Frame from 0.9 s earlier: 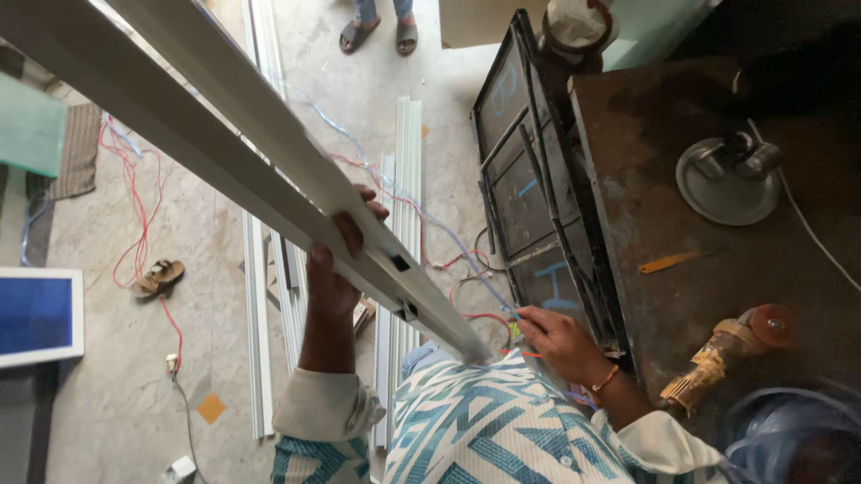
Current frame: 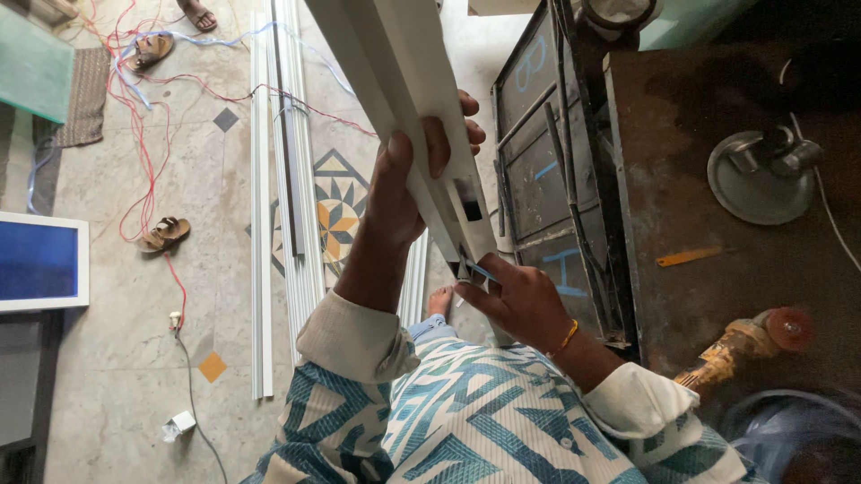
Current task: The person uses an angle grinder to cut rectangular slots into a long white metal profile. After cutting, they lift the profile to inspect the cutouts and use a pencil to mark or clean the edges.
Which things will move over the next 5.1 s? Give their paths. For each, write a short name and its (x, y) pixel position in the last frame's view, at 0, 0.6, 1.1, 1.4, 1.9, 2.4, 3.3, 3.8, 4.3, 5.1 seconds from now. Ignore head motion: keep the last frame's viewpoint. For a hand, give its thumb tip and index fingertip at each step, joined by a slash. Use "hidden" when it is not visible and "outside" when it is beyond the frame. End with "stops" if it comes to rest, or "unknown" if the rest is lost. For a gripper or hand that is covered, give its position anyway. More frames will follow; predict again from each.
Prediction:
pair of long white metal profiles with slots: (414, 114) (460, 107) (494, 123) (515, 126) (536, 121) (514, 111) (517, 100) (522, 102) (518, 98) (534, 92)
blue pencil: (480, 272) (491, 261) (497, 265) (502, 270) (510, 270) (543, 274) (527, 275) (515, 277) stops
left hand: (387, 139)/(440, 164) (436, 101)/(471, 141) (478, 101)/(503, 137) (500, 105)/(513, 148) (524, 103)/(571, 111) (545, 75)/(546, 95) (564, 70)/(551, 81) (566, 76)/(553, 87) (562, 68)/(553, 87) (580, 69)/(565, 100)
right hand: (459, 288)/(479, 277) (469, 279)/(502, 274) (478, 291)/(514, 273) (483, 296)/(517, 276) (493, 296)/(525, 276) (521, 268)/(525, 237) (513, 256)/(515, 241) (514, 257)/(513, 243) (503, 261)/(512, 256) (509, 259)/(515, 251)

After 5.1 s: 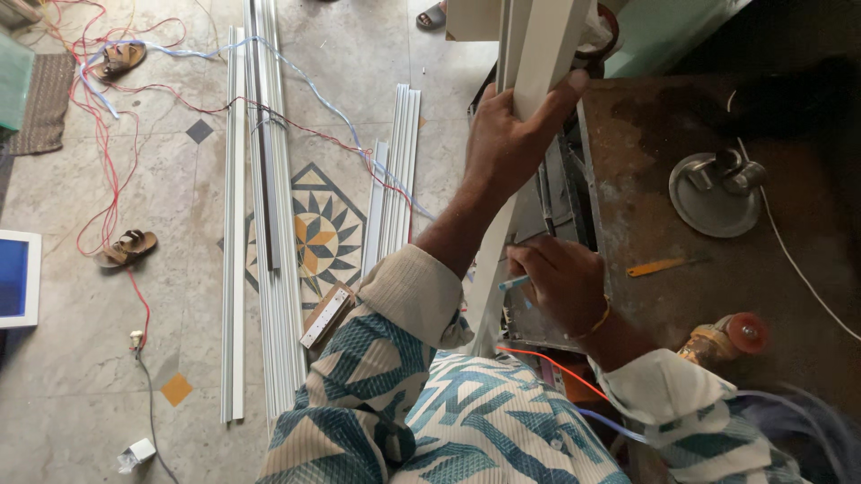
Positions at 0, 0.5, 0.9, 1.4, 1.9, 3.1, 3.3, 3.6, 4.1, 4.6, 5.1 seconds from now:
pair of long white metal profiles with slots: (531, 108) (518, 106) (505, 125) (494, 122) (541, 116) (574, 108) (592, 110) (590, 100) (578, 107) (593, 115) (581, 128)
blue pencil: (515, 282) (520, 299) (576, 286) (679, 281) (620, 278) (547, 250) (557, 256) (554, 268) (528, 278) (553, 264) (554, 261)
small white metal scrap: hidden hidden (542, 284) (625, 279) (662, 301) stops
left hand: (575, 87)/(557, 116) (564, 85)/(545, 104) (526, 93)/(522, 122) (505, 96)/(513, 114) (564, 100)/(554, 129) (596, 134)/(595, 134) (611, 149)/(609, 134) (605, 142)/(601, 133) (594, 149)/(591, 155) (604, 156)/(598, 155) (599, 155)/(591, 159)
right hand: (506, 262)/(513, 254) (508, 271)/(514, 263) (546, 277)/(550, 269) (637, 285)/(644, 282) (576, 287)/(576, 264) (504, 276)/(520, 246) (511, 283)/(522, 269) (525, 274)/(528, 264) (513, 278)/(524, 264) (520, 281)/(528, 273) (523, 279)/(529, 273)

